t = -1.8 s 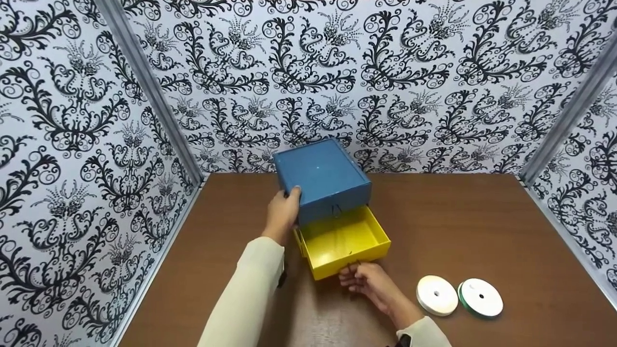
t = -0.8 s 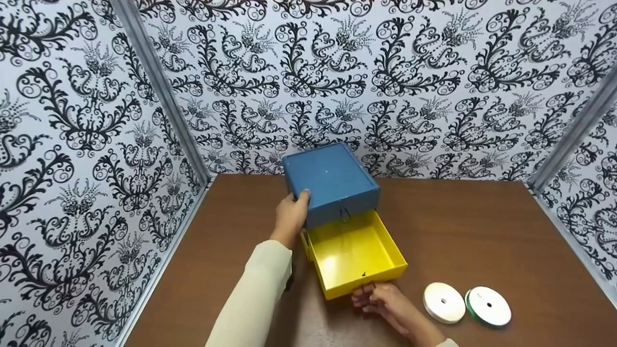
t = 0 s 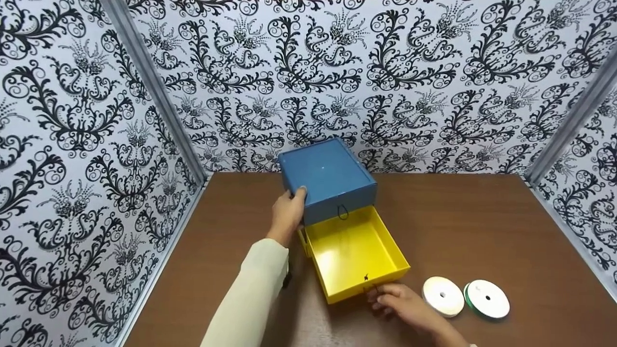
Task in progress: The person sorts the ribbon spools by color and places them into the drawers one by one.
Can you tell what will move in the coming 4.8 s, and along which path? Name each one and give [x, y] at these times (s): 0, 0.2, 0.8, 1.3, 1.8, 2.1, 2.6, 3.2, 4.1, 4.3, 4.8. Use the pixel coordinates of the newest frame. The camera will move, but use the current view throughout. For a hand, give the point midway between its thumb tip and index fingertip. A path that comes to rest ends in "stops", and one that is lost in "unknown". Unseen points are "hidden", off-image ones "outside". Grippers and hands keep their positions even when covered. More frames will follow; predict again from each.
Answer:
pale yellow ribbon spool: [443, 296] [443, 296] [443, 296] [443, 296] [440, 296] [441, 296] [439, 291] [436, 286] [437, 282] [436, 279] [430, 273]
right hand: [375, 300] [392, 291] [427, 280] [427, 296] [429, 298] [429, 299] [428, 291] [426, 288] [428, 286] [427, 283] [422, 275]

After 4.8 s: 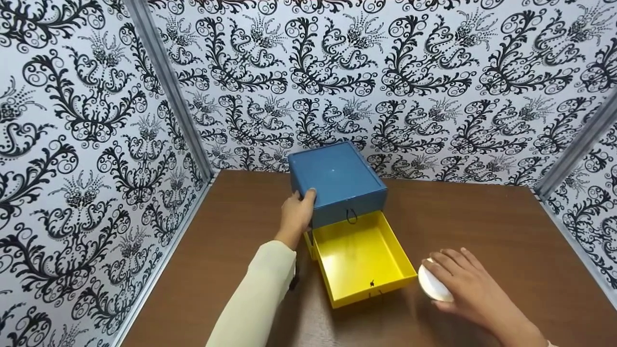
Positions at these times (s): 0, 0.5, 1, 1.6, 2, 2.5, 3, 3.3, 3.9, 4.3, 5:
pale yellow ribbon spool: [440, 282] [437, 272] [428, 263] [400, 256] [387, 249] [371, 247] [362, 249] stops
right hand: [430, 284] [430, 276] [420, 268] [392, 261] [379, 253] [363, 251] [353, 253] [350, 254] [353, 256] [353, 256] [364, 245]

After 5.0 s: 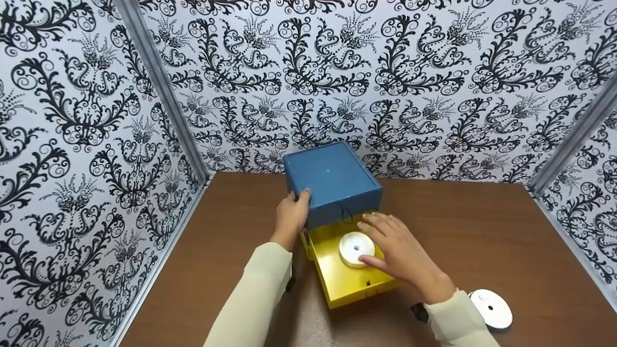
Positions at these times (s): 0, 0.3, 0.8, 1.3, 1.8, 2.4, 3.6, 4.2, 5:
yellow middle drawer: [358, 259] [358, 259] [358, 259] [358, 258] [356, 256] [356, 255] [349, 245] stops
pale yellow ribbon spool: [357, 250] [357, 250] [357, 250] [356, 247] [355, 244] [354, 244] [346, 226] stops
right hand: [360, 245] [364, 247] [354, 262] [354, 258] [351, 256] [359, 273] [346, 246] [343, 240] [354, 260]

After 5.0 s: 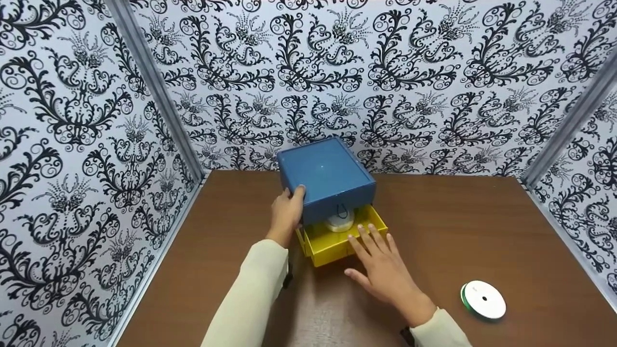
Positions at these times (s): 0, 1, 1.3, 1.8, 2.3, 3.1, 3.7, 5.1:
yellow middle drawer: [344, 237] [339, 232] [338, 230] [337, 223] stops
right hand: [350, 255] [341, 240] [343, 245] [342, 240] [353, 239] [333, 248] [334, 250] [335, 257]

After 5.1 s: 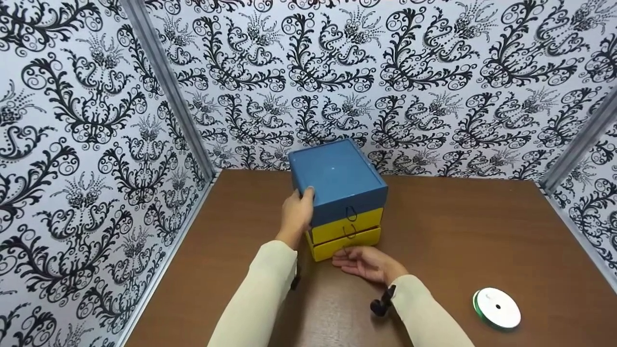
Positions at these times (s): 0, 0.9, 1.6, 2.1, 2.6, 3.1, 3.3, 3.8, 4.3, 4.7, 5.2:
yellow bottom drawer: [346, 243] [349, 250] [351, 254] [355, 258] [356, 262] [358, 264] [358, 265] [360, 269] stops
right hand: [344, 259] [350, 272] [354, 281] [358, 289] [361, 298] [364, 303] [366, 305] [370, 315] [371, 318] [374, 324] [393, 304]

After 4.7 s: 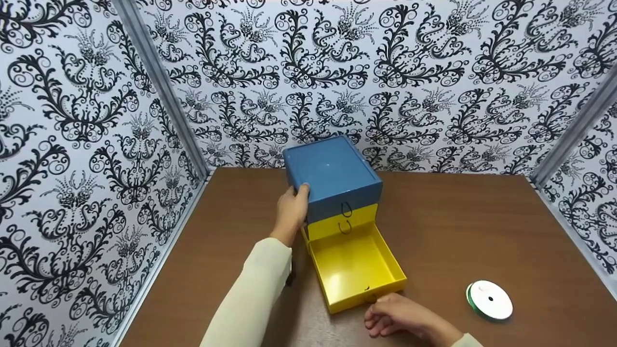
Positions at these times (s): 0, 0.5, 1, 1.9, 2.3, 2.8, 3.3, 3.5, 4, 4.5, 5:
green ribbon spool: [490, 301] [490, 301] [490, 301] [490, 301] [488, 299] [488, 298] [479, 290] [474, 286] [467, 281] [457, 273] [453, 269]
right hand: [370, 318] [388, 299] [411, 274] [472, 282] [476, 290] [482, 299] [472, 289] [467, 285] [459, 279] [449, 273] [444, 271]

